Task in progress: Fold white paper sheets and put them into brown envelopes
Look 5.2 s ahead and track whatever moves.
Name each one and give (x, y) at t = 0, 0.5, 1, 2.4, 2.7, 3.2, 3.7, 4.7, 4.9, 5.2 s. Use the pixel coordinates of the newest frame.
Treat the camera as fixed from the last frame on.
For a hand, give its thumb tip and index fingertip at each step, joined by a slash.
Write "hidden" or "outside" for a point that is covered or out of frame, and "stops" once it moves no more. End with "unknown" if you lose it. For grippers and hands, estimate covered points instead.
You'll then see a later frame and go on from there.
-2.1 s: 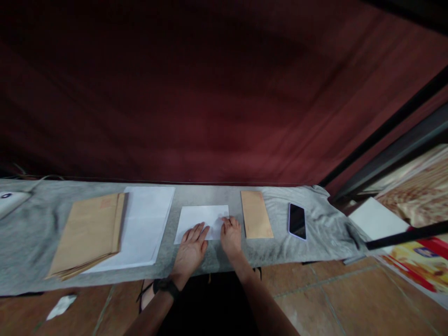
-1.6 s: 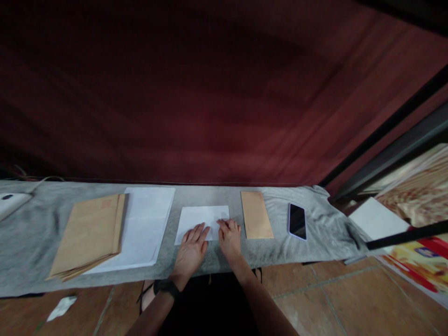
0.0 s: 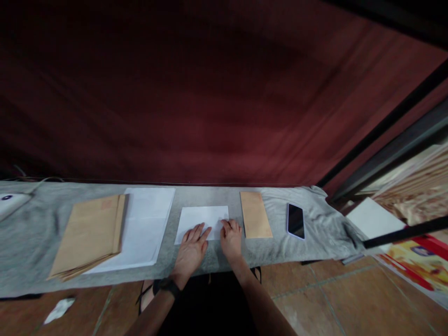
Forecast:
right hand: (225, 229)/(221, 222) (218, 233)/(214, 224) (218, 228)/(214, 221) (226, 233)/(222, 227) (226, 233)/(221, 227) (226, 233)/(222, 227) (226, 232)/(221, 224) (216, 239)/(212, 228) (212, 243)/(211, 229) (214, 242)/(212, 228)

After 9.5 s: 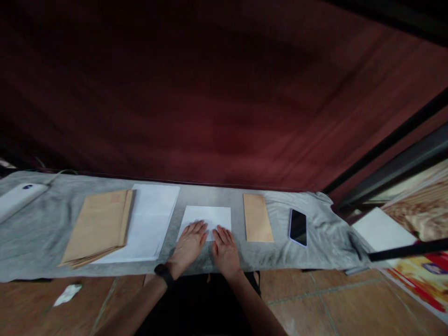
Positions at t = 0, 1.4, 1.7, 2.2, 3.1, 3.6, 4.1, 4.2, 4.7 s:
folded white paper sheet: (206, 223) (206, 232) (211, 238) (209, 241) (215, 231) stops
left hand: (206, 235)/(208, 227) (194, 253)/(192, 247) (186, 245)/(183, 241) (184, 262)/(185, 245) (198, 235)/(197, 238) (201, 225)/(199, 231) (202, 226)/(201, 226) (202, 226)/(201, 227) (203, 225)/(202, 221)
right hand: (216, 244)/(213, 232) (209, 249)/(199, 240) (221, 257)/(208, 245) (227, 260)/(213, 250) (229, 248)/(226, 250) (232, 238)/(230, 240) (232, 239)/(233, 230) (228, 239)/(228, 226) (213, 244)/(217, 228)

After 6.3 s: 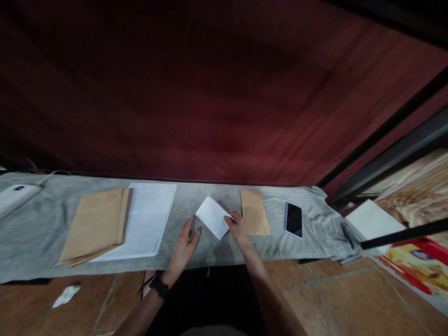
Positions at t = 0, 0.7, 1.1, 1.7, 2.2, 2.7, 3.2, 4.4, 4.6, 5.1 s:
folded white paper sheet: hidden (211, 216) (204, 223) (212, 225) (214, 229) stops
left hand: (199, 232)/(195, 218) (197, 215)/(204, 216) (198, 223)/(196, 219) (186, 234)/(196, 229) (187, 251)/(201, 240) (182, 251)/(197, 238) (220, 229)/(218, 216) (207, 230)/(206, 216) stops

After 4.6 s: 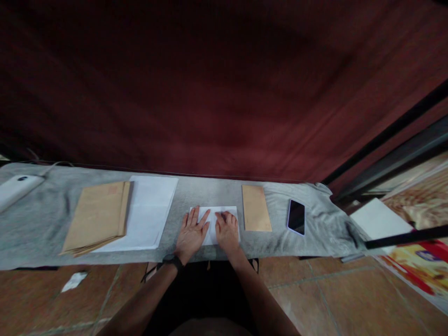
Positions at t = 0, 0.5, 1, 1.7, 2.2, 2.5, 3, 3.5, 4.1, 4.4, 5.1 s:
right hand: (219, 223)/(216, 214) (223, 222)/(220, 215) (217, 224)/(216, 213) (225, 222)/(221, 213) (226, 223)/(222, 214) (227, 226)/(222, 219) (228, 227)/(222, 219) (227, 228)/(221, 221) (229, 227)/(224, 218) (228, 229)/(221, 222) (227, 230)/(220, 224)

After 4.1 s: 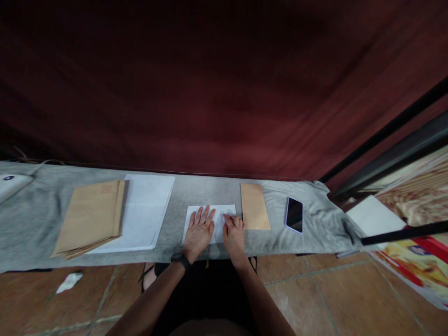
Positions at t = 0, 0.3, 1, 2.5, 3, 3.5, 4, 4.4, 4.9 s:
right hand: (227, 226)/(223, 217) (226, 228)/(220, 221) (225, 229)/(218, 223) (229, 229)/(221, 226) (225, 231)/(218, 228) (229, 231)/(223, 227) (230, 231)/(224, 227) (226, 232)/(219, 224) (226, 238)/(219, 230)

